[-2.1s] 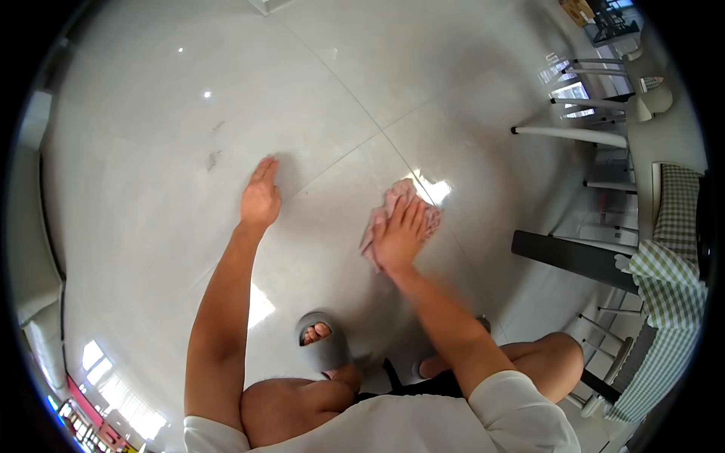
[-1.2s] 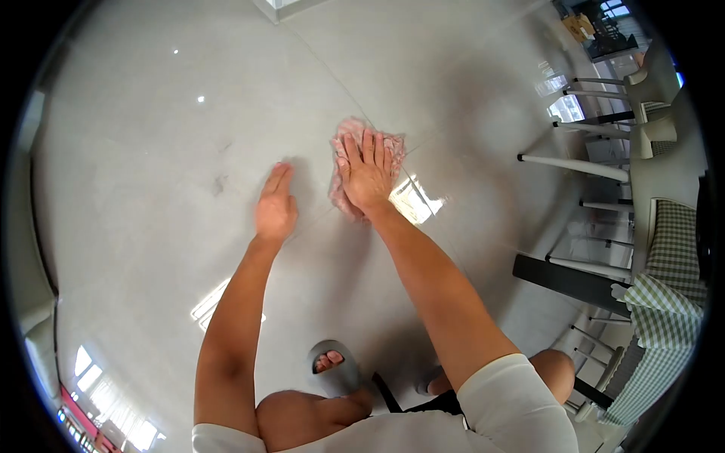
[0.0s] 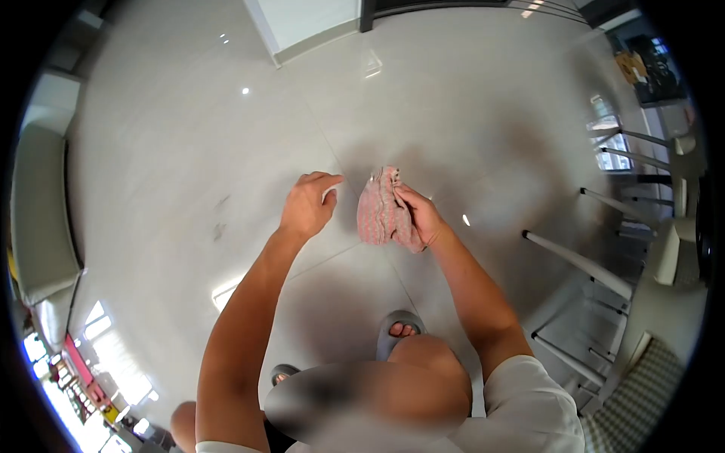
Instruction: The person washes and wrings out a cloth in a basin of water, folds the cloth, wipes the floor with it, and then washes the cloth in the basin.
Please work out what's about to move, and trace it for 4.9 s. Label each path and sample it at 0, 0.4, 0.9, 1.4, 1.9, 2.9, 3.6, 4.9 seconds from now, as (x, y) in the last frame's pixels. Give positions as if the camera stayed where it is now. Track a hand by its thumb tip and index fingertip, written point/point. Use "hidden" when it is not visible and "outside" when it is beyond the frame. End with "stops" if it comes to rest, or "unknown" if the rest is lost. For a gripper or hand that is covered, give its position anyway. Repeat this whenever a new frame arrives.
pink cloth: (386, 211) (386, 210) (479, 228) (470, 239) (496, 238) (471, 204) (507, 207) (529, 196)
left hand: (330, 192)/(338, 175) (373, 189)/(372, 181) (328, 191)/(334, 184) (370, 189)/(376, 182) (406, 192)/(415, 183) (366, 170)/(371, 160) (380, 173)/(387, 160) (433, 163)/(436, 139)
right hand: (397, 190)/(381, 184) (393, 191)/(377, 184) (474, 223)/(475, 217) (482, 230)/(485, 226) (508, 250)/(517, 247) (455, 199)/(483, 186) (504, 194)/(528, 195) (535, 182)/(549, 192)

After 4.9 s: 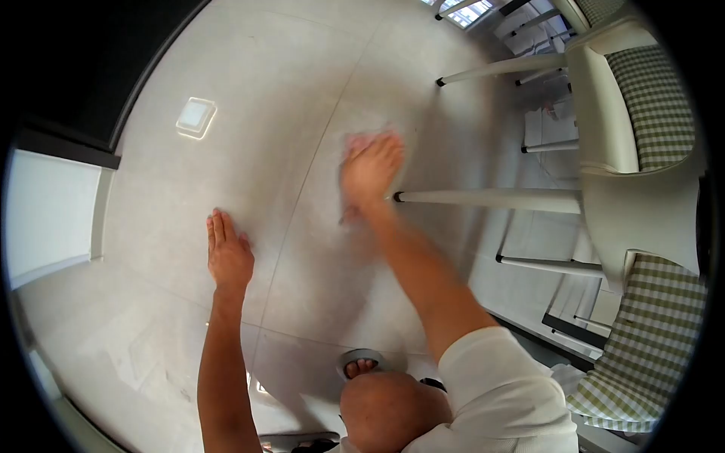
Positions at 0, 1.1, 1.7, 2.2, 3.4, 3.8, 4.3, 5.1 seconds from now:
pink cloth: (367, 162) (389, 145) (399, 135) (352, 155) (309, 203) (311, 182) (304, 127) (280, 45)
right hand: (360, 143)/(389, 134) (381, 126)/(411, 119) (387, 116)/(419, 114) (333, 147)/(351, 130) (296, 195)/(311, 161) (296, 170)/(312, 142) (290, 120)/(303, 97) (264, 40)/(285, 23)

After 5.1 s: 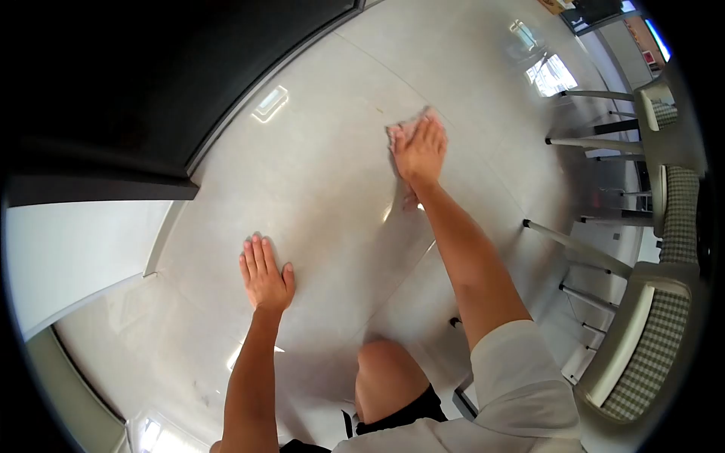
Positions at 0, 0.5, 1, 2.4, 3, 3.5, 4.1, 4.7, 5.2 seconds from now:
pink cloth: (413, 147) (392, 161) (362, 120) (255, 167) (274, 192) (249, 240) (329, 200) (242, 317) (262, 217)
left hand: (286, 264)/(263, 239) (270, 195)/(245, 176) (272, 189)/(243, 170) (228, 223)/(207, 210) (222, 233)/(198, 224) (214, 254)/(198, 239) (227, 271)/(206, 258) (206, 296)/(195, 277) (203, 297)/(182, 282)
right hand: (399, 134)/(425, 119) (381, 155)/(397, 132) (352, 116)/(362, 92) (251, 179)/(238, 163) (270, 191)/(263, 173) (256, 249)/(241, 233) (322, 205)/(321, 180) (249, 326)/(232, 314) (244, 214)/(250, 188)

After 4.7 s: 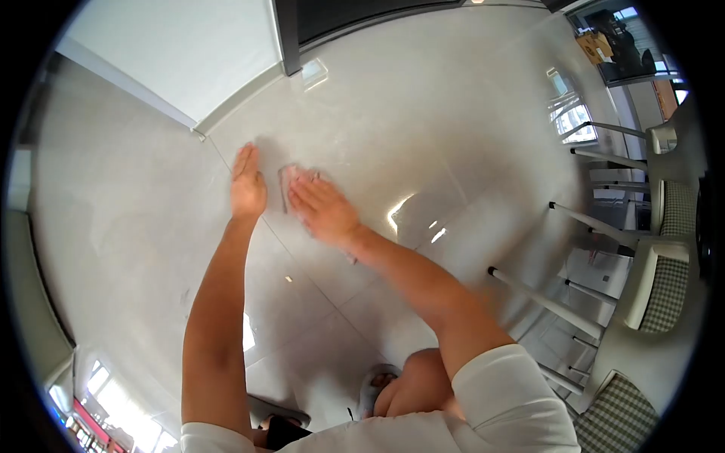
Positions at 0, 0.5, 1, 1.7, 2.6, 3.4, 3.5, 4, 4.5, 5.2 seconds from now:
pink cloth: (308, 195) (363, 107) (311, 101) (268, 249) (291, 300) (285, 306) (329, 324) (333, 308) (356, 288) (370, 300)
left hand: (263, 170)/(260, 146) (260, 169)/(240, 149) (259, 171)/(240, 150) (218, 220)/(233, 192) (201, 265)/(220, 248) (205, 269)/(221, 251) (207, 268)/(223, 250) (243, 274)/(264, 260) (269, 273)/(290, 258) (250, 272)/(270, 257)
right hand: (310, 209)/(299, 187) (347, 98)/(362, 80) (293, 104)/(295, 82) (271, 260)/(254, 242) (287, 291)/(282, 271) (291, 307)/(290, 291) (340, 317)/(339, 301) (331, 298)/(329, 286) (377, 285)/(383, 271) (388, 315)/(403, 299)

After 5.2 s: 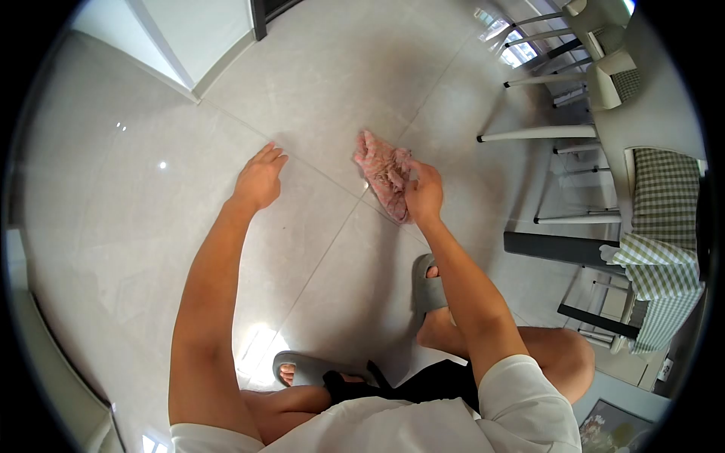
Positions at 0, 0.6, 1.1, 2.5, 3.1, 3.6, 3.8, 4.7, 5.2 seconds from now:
pink cloth: (385, 173) (375, 151) (319, 109) (270, 153) (329, 199) (275, 219) (271, 190) (274, 242) (216, 247)
left hand: (268, 176)/(284, 157) (217, 193)/(217, 171) (204, 180)/(188, 164) (200, 271)/(199, 242) (184, 287)/(188, 260) (179, 285)/(180, 258) (176, 296)/(176, 269) (190, 278)/(193, 251) (165, 316)/(163, 290)
right hand: (407, 182)/(414, 160) (350, 147)/(357, 130) (301, 112)/(306, 93) (274, 173)/(260, 168) (318, 203)/(307, 189) (270, 199)/(263, 185) (259, 194)/(249, 182) (275, 239)/(264, 228) (212, 248)/(198, 237)

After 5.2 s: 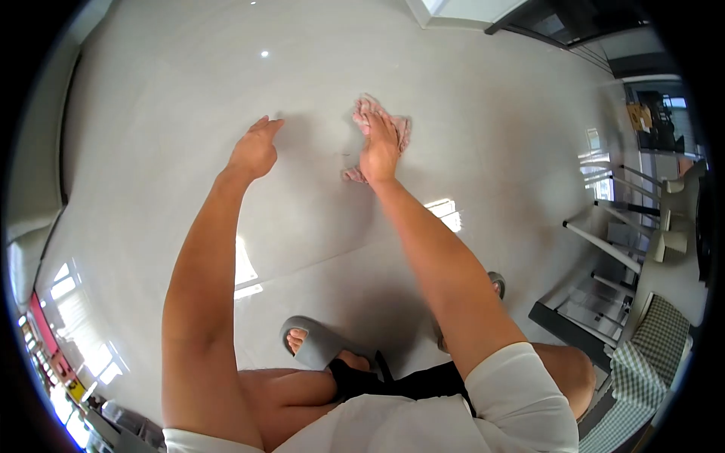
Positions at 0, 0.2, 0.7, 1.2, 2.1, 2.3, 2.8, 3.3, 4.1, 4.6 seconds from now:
pink cloth: (379, 134) (342, 131) (343, 129) (337, 178) (368, 129) (367, 107) (322, 176) (313, 174) (184, 221) (315, 226)
left hand: (260, 147)/(280, 123) (254, 152)/(271, 127) (311, 151)/(338, 134) (307, 200)/(325, 178) (278, 180)/(286, 159) (274, 172)/(280, 156) (299, 121)/(313, 109) (279, 170)/(288, 159) (224, 281)/(224, 267) (270, 270)/(271, 256)
right hand: (374, 131)/(373, 112) (340, 139)/(331, 122) (378, 155)/(356, 127) (366, 199)/(349, 171) (378, 133)/(371, 115) (379, 119)/(369, 102) (348, 181)/(325, 166) (337, 187)/(319, 174) (195, 209)/(183, 213) (324, 216)/(311, 225)

